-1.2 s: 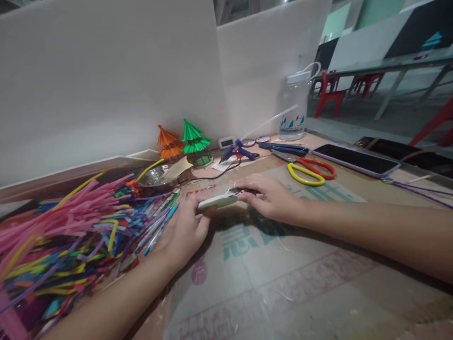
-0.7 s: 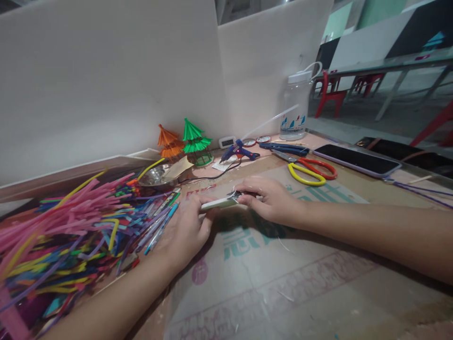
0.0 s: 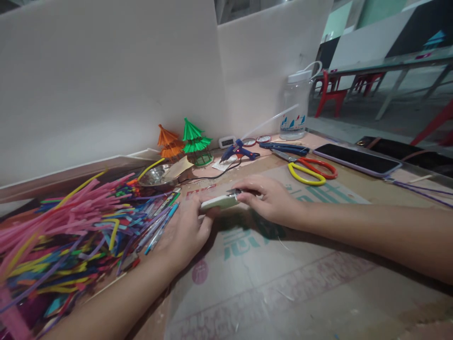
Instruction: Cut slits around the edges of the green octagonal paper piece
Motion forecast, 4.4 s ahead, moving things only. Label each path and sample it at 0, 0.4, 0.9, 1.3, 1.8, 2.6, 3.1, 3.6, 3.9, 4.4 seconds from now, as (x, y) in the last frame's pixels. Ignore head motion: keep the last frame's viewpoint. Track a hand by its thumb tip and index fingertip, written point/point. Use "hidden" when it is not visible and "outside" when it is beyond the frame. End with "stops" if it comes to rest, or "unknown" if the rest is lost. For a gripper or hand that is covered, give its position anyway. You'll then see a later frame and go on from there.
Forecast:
small metal scissors: (236, 193) (239, 187) (237, 197) (238, 197) (240, 190) (237, 197) (238, 196) (243, 186) (244, 194) (239, 191)
left hand: (211, 209)/(211, 202) (213, 206)/(212, 198) (214, 214)/(215, 209) (212, 214)/(213, 209) (210, 212)/(211, 203) (213, 212)/(213, 206) (213, 213)/(213, 207) (211, 204)/(208, 193) (217, 206)/(214, 198) (211, 206)/(206, 202)

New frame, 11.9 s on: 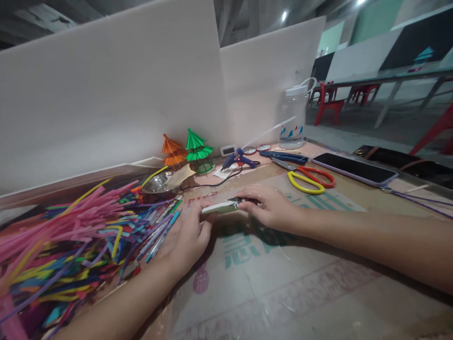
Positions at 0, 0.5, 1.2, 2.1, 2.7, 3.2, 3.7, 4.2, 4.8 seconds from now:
small metal scissors: (237, 201) (238, 203) (237, 202) (236, 205) (240, 193) stops
right hand: (237, 204)/(232, 200) (239, 203)/(232, 203) (239, 202)/(234, 203) (237, 206)/(230, 204) (239, 195)/(234, 191) (241, 192)/(234, 188) (239, 195)/(232, 192) (239, 195)/(233, 193) (241, 194)/(235, 189)

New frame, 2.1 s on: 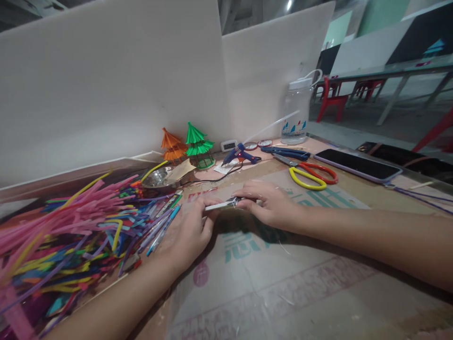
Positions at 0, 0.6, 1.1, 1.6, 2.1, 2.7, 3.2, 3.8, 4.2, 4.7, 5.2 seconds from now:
small metal scissors: (236, 200) (240, 188) (242, 185) (241, 188) (240, 189) (241, 187) (239, 196) (239, 197) (239, 198) (240, 198) (237, 203)
right hand: (237, 201)/(230, 200) (240, 190)/(234, 187) (241, 187)/(235, 183) (240, 191)/(233, 187) (240, 190)/(233, 188) (242, 189)/(236, 184) (241, 197)/(233, 189) (241, 199)/(232, 194) (240, 200)/(232, 197) (240, 200)/(232, 195) (238, 208)/(230, 199)

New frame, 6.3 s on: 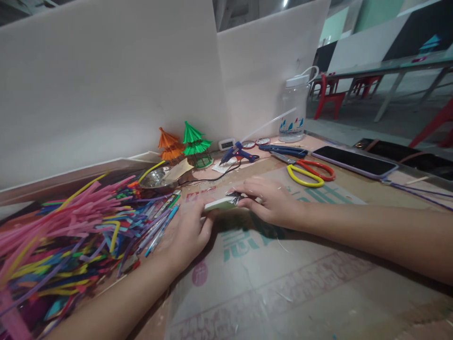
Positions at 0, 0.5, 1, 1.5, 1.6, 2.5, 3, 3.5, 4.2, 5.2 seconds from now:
small metal scissors: (238, 197) (236, 198) (236, 199) (238, 194) (238, 195) (236, 201) (239, 182) (243, 190) (235, 203) (233, 202)
left hand: (210, 213)/(213, 204) (212, 214)/(213, 207) (212, 215)/(214, 208) (211, 210)/(213, 202) (210, 210)/(214, 203) (210, 214)/(217, 205) (210, 204)/(208, 196) (214, 207)/(212, 195) (214, 216)/(220, 207) (214, 215)/(219, 208)
right hand: (238, 201)/(229, 192) (237, 201)/(230, 195) (236, 201)/(230, 198) (237, 198)/(229, 189) (237, 200)/(229, 192) (238, 201)/(230, 200) (238, 185)/(236, 188) (237, 196)/(233, 193) (235, 207)/(228, 202) (234, 204)/(228, 203)

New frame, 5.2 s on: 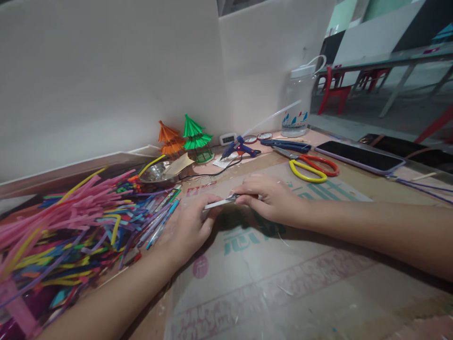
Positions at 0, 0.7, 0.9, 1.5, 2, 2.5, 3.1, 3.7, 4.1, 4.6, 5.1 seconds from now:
small metal scissors: (234, 196) (237, 195) (237, 195) (235, 194) (237, 195) (236, 192) (244, 190) (240, 186) (242, 192) (245, 212) (247, 219)
left hand: (215, 210)/(220, 203) (214, 209)/(217, 201) (215, 209)/(218, 202) (215, 210)/(219, 204) (215, 210)/(218, 204) (216, 209)/(218, 201) (217, 204)/(216, 195) (210, 202)/(209, 196) (204, 207)/(210, 201) (200, 214)/(213, 203) (202, 213)/(214, 207)
right hand: (235, 199)/(229, 197) (238, 200)/(230, 192) (238, 198)/(232, 193) (237, 200)/(232, 194) (237, 199)/(232, 192) (237, 192)/(231, 191) (244, 192)/(236, 189) (240, 189)/(232, 185) (238, 199)/(234, 189) (248, 204)/(234, 210) (247, 207)/(239, 216)

